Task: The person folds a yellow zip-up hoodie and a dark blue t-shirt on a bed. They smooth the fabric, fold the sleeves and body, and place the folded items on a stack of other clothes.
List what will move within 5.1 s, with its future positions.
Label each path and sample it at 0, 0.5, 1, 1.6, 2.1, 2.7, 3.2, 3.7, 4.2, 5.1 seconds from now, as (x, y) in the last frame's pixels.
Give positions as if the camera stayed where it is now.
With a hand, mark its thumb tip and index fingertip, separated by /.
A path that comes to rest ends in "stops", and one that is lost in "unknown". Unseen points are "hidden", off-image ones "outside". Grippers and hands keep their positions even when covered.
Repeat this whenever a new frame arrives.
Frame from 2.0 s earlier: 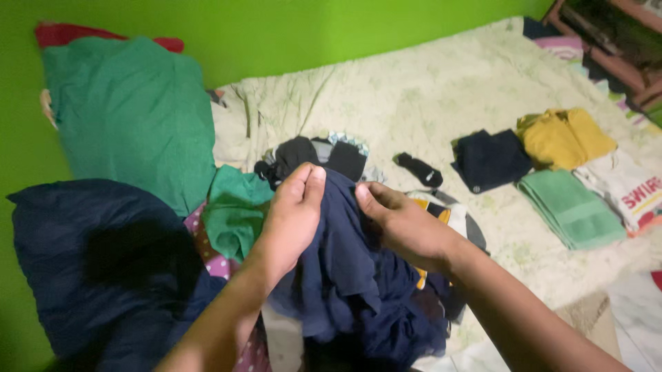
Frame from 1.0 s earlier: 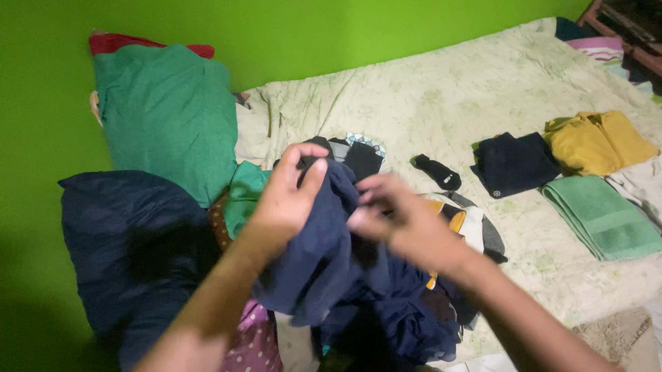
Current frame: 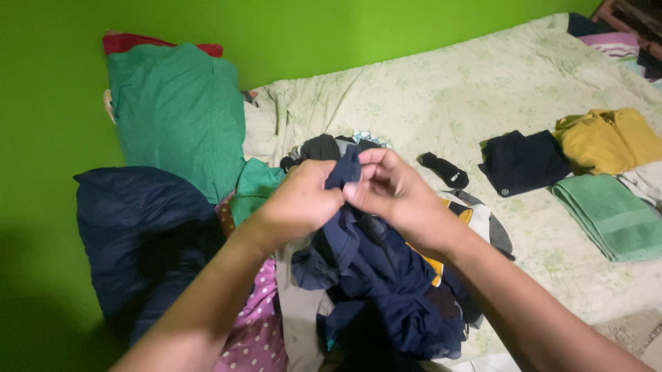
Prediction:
navy blue printed t-shirt: (333, 227) (341, 231) (339, 213) (332, 217) (358, 198) (393, 245) (384, 249) (380, 250) (374, 241) (383, 240)
left hand: (341, 194)/(350, 186) (351, 196)/(373, 187) (301, 175)/(325, 156) (297, 201)/(290, 184) (224, 187)/(228, 179) (210, 198)/(196, 183) (270, 188)/(258, 179) (308, 276)/(288, 272) (315, 311)/(298, 315) (324, 294)/(324, 288)
right hand: (354, 189)/(356, 168) (353, 205)/(351, 185) (386, 159)/(387, 161) (437, 211)/(428, 191) (507, 160)/(500, 155) (547, 161)/(542, 161) (508, 178)/(511, 177) (471, 222)/(480, 209) (437, 278)/(444, 267) (455, 271)/(461, 261)

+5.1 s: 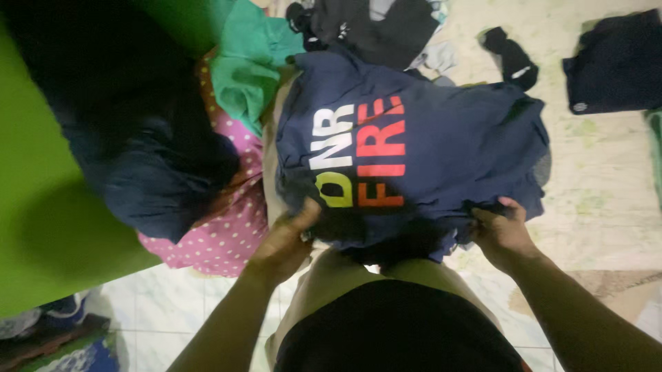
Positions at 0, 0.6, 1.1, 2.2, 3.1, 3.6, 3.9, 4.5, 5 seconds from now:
navy blue printed t-shirt: (403, 155) (406, 146) (406, 121) (413, 134) (422, 109) (445, 27) (434, 51) (407, 70) (437, 86)
left hand: (309, 208)/(314, 195) (274, 181)/(265, 164) (317, 142)/(305, 131) (279, 139)/(279, 158) outside outside unknown
right hand: (476, 211)/(489, 200) (540, 177)/(538, 174) (521, 174)/(535, 157) (607, 146)/(609, 148) outside outside outside outside outside

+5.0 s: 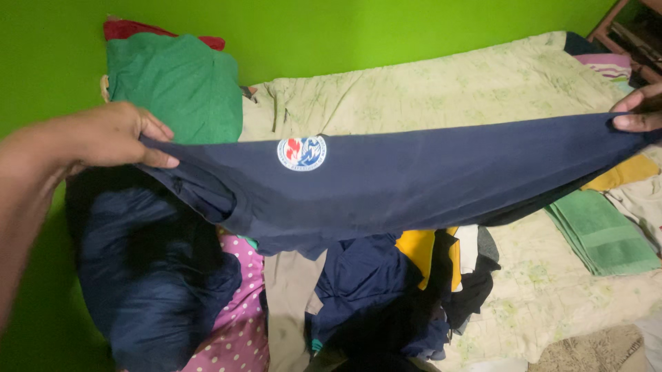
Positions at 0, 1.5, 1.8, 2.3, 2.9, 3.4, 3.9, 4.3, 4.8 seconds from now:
navy blue printed t-shirt: (372, 181) (349, 192) (361, 186) (374, 186) (383, 153) (370, 232) (365, 239) (367, 242) (360, 233)
left hand: (172, 168)/(164, 148) (156, 123)/(168, 113) (161, 143)/(181, 139) (197, 138)/(196, 126) (188, 200)/(193, 197) (260, 348)/(256, 340) (285, 299)/(282, 294) (299, 254)/(287, 245) (306, 212)/(298, 209)
right hand: (603, 122)/(598, 123) (601, 196)/(584, 182) (619, 147)/(603, 132) (583, 119)/(587, 118) (531, 177)/(536, 177) (528, 295)/(534, 295) (420, 273)/(419, 270) (367, 237)/(376, 228) (347, 209)/(348, 205)

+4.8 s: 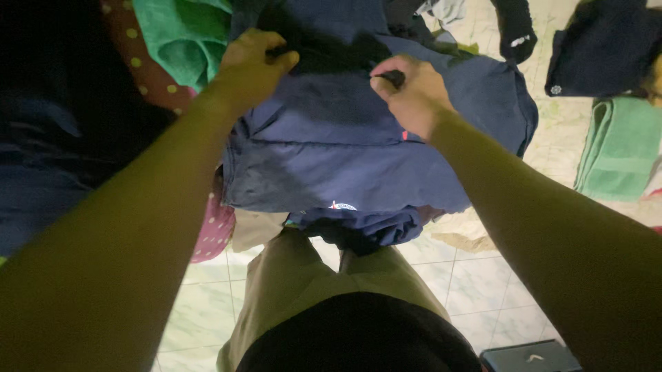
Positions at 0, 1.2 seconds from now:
navy blue printed t-shirt: (372, 119) (389, 109)
left hand: (298, 57)/(285, 41) (257, 115)/(264, 102)
right hand: (374, 84)/(377, 74) (402, 115)/(405, 88)

